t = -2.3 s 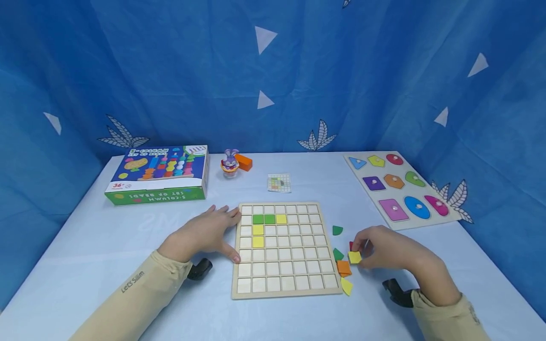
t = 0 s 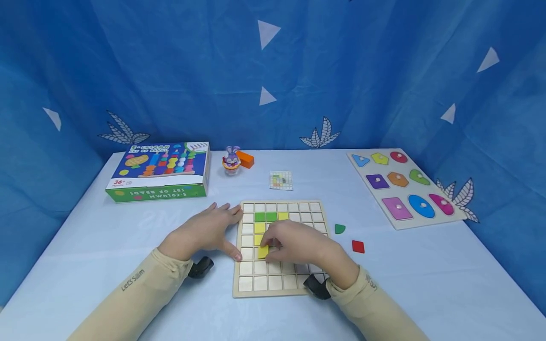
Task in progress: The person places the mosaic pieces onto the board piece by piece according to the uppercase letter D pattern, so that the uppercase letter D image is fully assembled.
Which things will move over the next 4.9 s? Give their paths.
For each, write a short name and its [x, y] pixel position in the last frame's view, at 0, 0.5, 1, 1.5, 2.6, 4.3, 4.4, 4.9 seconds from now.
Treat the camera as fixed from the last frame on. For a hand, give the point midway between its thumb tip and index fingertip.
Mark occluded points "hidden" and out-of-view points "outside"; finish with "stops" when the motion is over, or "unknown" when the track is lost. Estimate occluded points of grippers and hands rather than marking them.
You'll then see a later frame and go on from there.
right hand: [261, 257] [260, 259] [260, 259] [260, 257] [303, 225] [348, 269] [349, 267] [346, 258]

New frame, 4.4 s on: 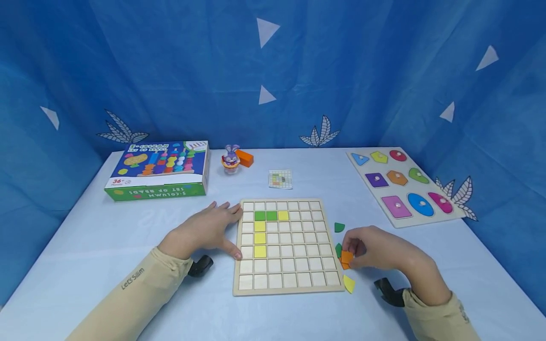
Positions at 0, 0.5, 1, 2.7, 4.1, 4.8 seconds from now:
orange square tile: [347, 257] [345, 252] [327, 235] [263, 262] stops
right hand: [348, 265] [346, 257] [327, 238] [261, 264] [261, 272] [315, 236]

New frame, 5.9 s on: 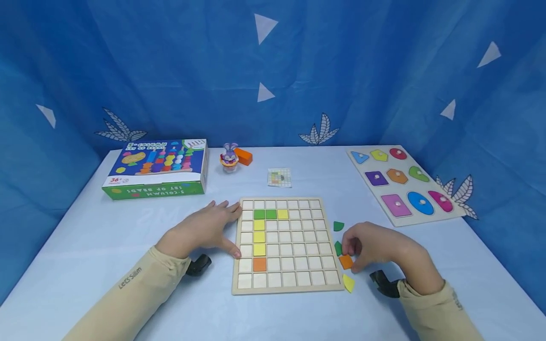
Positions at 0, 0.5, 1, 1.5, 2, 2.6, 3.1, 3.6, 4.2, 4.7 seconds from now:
orange square tile: [346, 261] [344, 261] [344, 263] [346, 250] [326, 226] [287, 247] [274, 263] stops
right hand: [350, 268] [348, 267] [347, 267] [347, 251] [326, 227] [284, 248] [271, 264] [272, 270] [273, 272] [282, 259]

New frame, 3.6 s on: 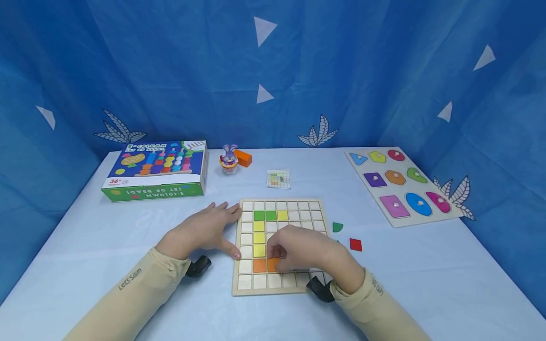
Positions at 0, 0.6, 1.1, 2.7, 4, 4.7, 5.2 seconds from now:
yellow quarter-circle tile: [348, 283] [348, 283] [348, 283] [348, 283] [346, 257] [319, 226] [315, 226]
right hand: [272, 270] [273, 273] [282, 260] [346, 271] [343, 263] [318, 232] [314, 231]

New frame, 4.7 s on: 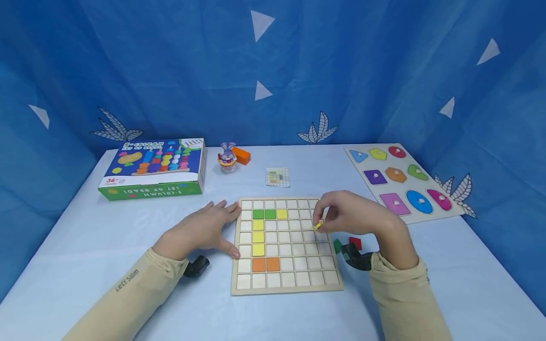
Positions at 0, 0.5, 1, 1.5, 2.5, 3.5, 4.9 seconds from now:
yellow quarter-circle tile: [318, 225] [314, 225] [311, 228] [307, 226] [291, 260] stops
right hand: [318, 231] [314, 231] [310, 234] [307, 235] [292, 264] [288, 265] [336, 227]

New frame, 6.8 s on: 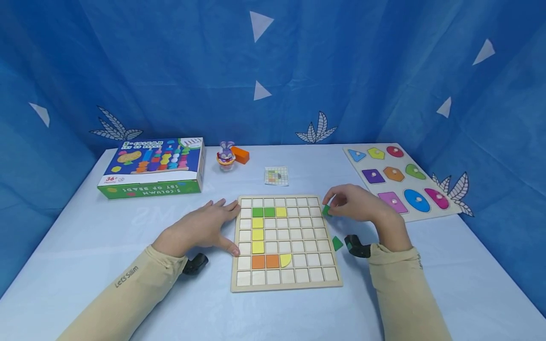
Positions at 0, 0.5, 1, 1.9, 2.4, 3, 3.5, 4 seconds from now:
green quarter-circle tile: [326, 211] [302, 216] [295, 222] stops
right hand: [327, 211] [302, 217] [292, 222] [292, 227] [292, 227] [314, 219] [349, 236] [353, 239]

